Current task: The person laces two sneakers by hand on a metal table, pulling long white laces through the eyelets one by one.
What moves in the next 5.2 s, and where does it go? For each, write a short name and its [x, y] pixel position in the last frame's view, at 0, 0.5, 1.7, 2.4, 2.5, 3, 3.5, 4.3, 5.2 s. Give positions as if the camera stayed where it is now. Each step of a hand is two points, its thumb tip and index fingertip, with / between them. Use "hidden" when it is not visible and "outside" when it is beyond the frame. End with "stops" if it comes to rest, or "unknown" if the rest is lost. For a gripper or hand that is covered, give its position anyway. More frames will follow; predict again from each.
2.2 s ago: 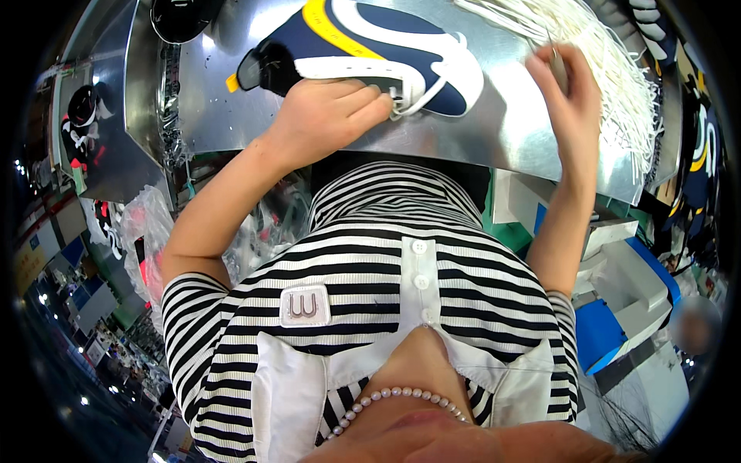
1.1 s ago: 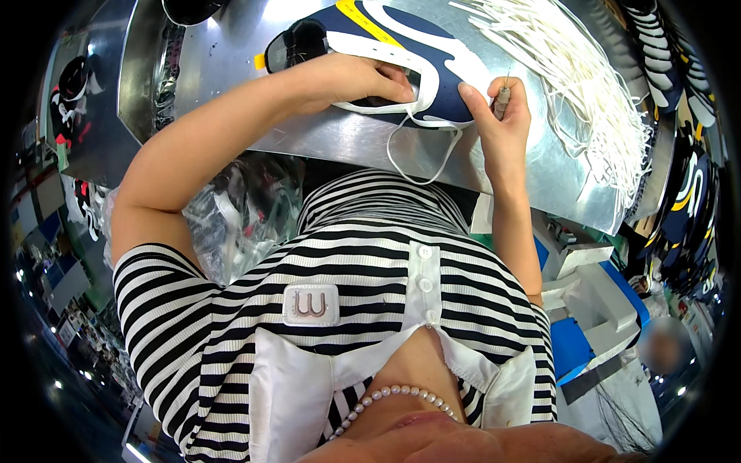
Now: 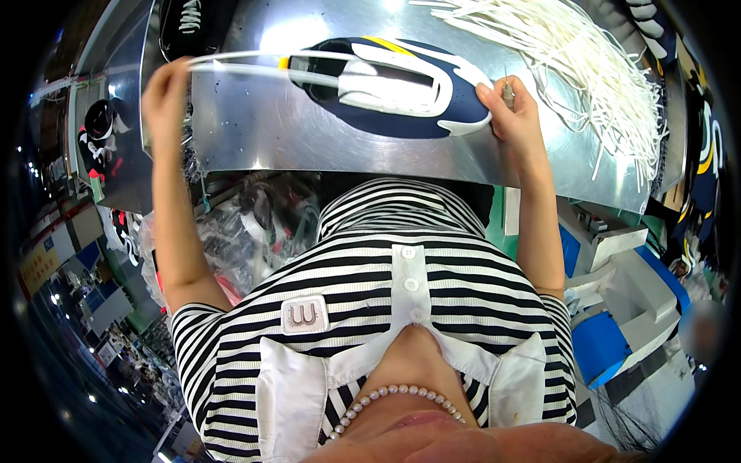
navy, white and yellow sneaker upper: [391, 88] [393, 77] [382, 85] [375, 81] [372, 85] [375, 91] [368, 97] [366, 90] [374, 104]
white shoelace: [318, 66] [429, 105] [422, 119] [421, 109] [416, 108] [408, 89] [409, 102] [400, 94] [403, 138]
small lacing awl: [508, 94] [460, 76] [455, 94] [417, 55] [410, 55] [420, 44] hidden hidden [410, 110]
left hand: [184, 76]/[189, 71] [407, 62]/[407, 51] [402, 89]/[395, 89] [389, 87]/[389, 90] [392, 87]/[387, 78] [226, 102]/[234, 84] [383, 128]/[374, 122] [383, 116]/[380, 98] [380, 144]/[383, 137]
right hand: [476, 90]/[495, 102] [428, 82]/[424, 70] [433, 93]/[437, 89] [424, 58]/[417, 51] [416, 57]/[408, 53] [425, 46]/[422, 47] [433, 52]/[427, 43] [403, 110]/[413, 103] [394, 123]/[390, 110]

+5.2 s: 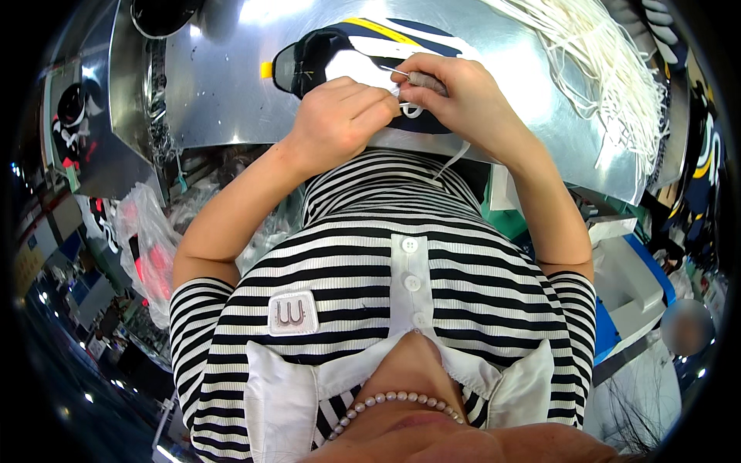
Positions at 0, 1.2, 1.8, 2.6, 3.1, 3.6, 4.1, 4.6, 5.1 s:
navy, white and yellow sneaker upper: [382, 69] [376, 78] [384, 75] [396, 72] [398, 67] [394, 61] [402, 57] [407, 29] [401, 42]
white shoelace: [411, 110] [420, 97] [421, 94] [429, 78] [425, 70] [432, 63] [438, 64] [447, 41] [438, 46]
small lacing awl: [421, 80] [453, 79] [426, 69] [474, 79] [446, 75] [501, 65] [452, 137] [480, 87] [482, 57]
left hand: [383, 115]/[390, 108] [393, 75]/[378, 43] [390, 78]/[383, 46] [377, 67]/[395, 36] [396, 44]/[402, 24] [397, 66]/[392, 27] [414, 77]/[413, 57] [426, 74]/[427, 56] [406, 64]/[408, 48]
right hand: [403, 93]/[398, 78] [430, 72]/[440, 68] [417, 75]/[433, 62] [451, 74]/[458, 63] [440, 78]/[436, 65] [475, 57]/[475, 46] [441, 136]/[447, 135] [442, 85]/[441, 86] [450, 53]/[453, 44]

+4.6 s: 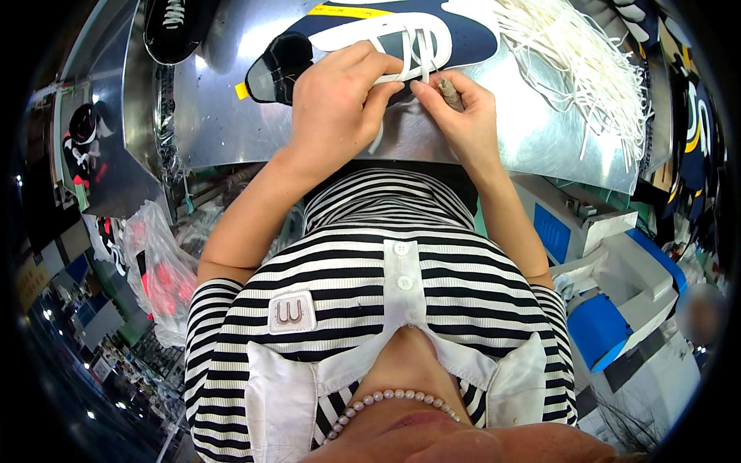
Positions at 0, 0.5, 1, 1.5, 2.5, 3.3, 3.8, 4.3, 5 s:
navy, white and yellow sneaker upper: [376, 49] [375, 62] [367, 63] [371, 67] [366, 78] [366, 87] [377, 91] [364, 94] [360, 94]
white shoelace: [415, 56] [406, 60] [404, 65] [407, 66] [400, 74] [384, 114] [420, 94] [394, 100] [392, 105]
small lacing awl: [449, 93] [446, 65] [441, 54] [445, 56] hidden [407, 77] [411, 70] [414, 63] [429, 60]
left hand: [394, 85]/[392, 68] [382, 81]/[383, 67] [393, 92]/[381, 74] [399, 92]/[383, 75] [395, 106]/[387, 93] [377, 114]/[379, 106] [387, 122]/[390, 109] [381, 83]/[361, 51] [371, 88]/[364, 55]
right hand: [414, 95]/[414, 97] [417, 65]/[420, 57] [412, 54]/[416, 41] [425, 57]/[431, 47] [406, 87]/[421, 85] [395, 94]/[392, 79] [581, 17]/[583, 1] [392, 69]/[390, 66] [404, 88]/[412, 80]

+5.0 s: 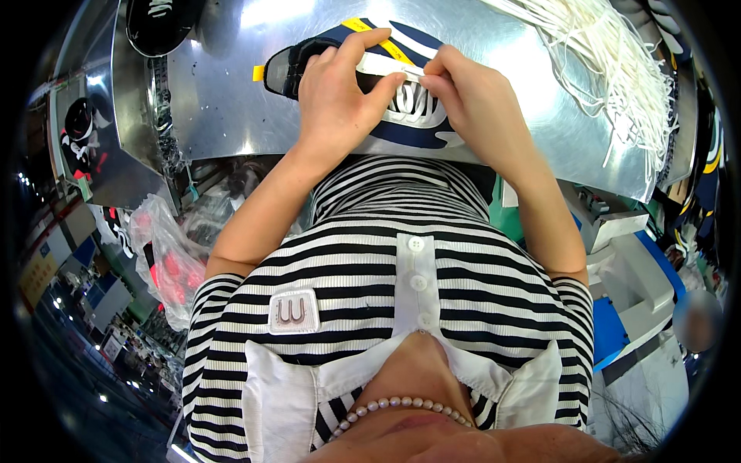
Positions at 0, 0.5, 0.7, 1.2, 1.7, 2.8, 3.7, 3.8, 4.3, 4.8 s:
navy, white and yellow sneaker upper: [376, 83] [381, 82] [380, 74] [383, 71] [387, 74] [395, 69] [405, 76] [407, 78] [398, 82] [378, 75]
white shoelace: [413, 98] [404, 89] [418, 77] [412, 76] [415, 77] [420, 57] [443, 82] [446, 85] [435, 80] [418, 78]
small lacing awl: [457, 50] [470, 50] [475, 50] [483, 51] [427, 123] [455, 81] [508, 128] [520, 68] [479, 60] [470, 59]
left hand: [389, 76]/[381, 38] [386, 66]/[386, 30] [398, 65]/[383, 19] [396, 81]/[399, 37] [390, 48]/[398, 27] [405, 99]/[394, 74] [409, 113]/[420, 88] [413, 119]/[418, 97] [404, 103]/[393, 66] [334, 134]/[339, 106]
right hand: [428, 81]/[437, 71] [411, 69]/[425, 57] [446, 56]/[454, 44] [451, 49]/[458, 29] [403, 115]/[391, 110] [418, 77]/[427, 70] [479, 115]/[483, 104] [487, 72]/[492, 61] [458, 65]/[462, 58] [449, 56]/[452, 57]

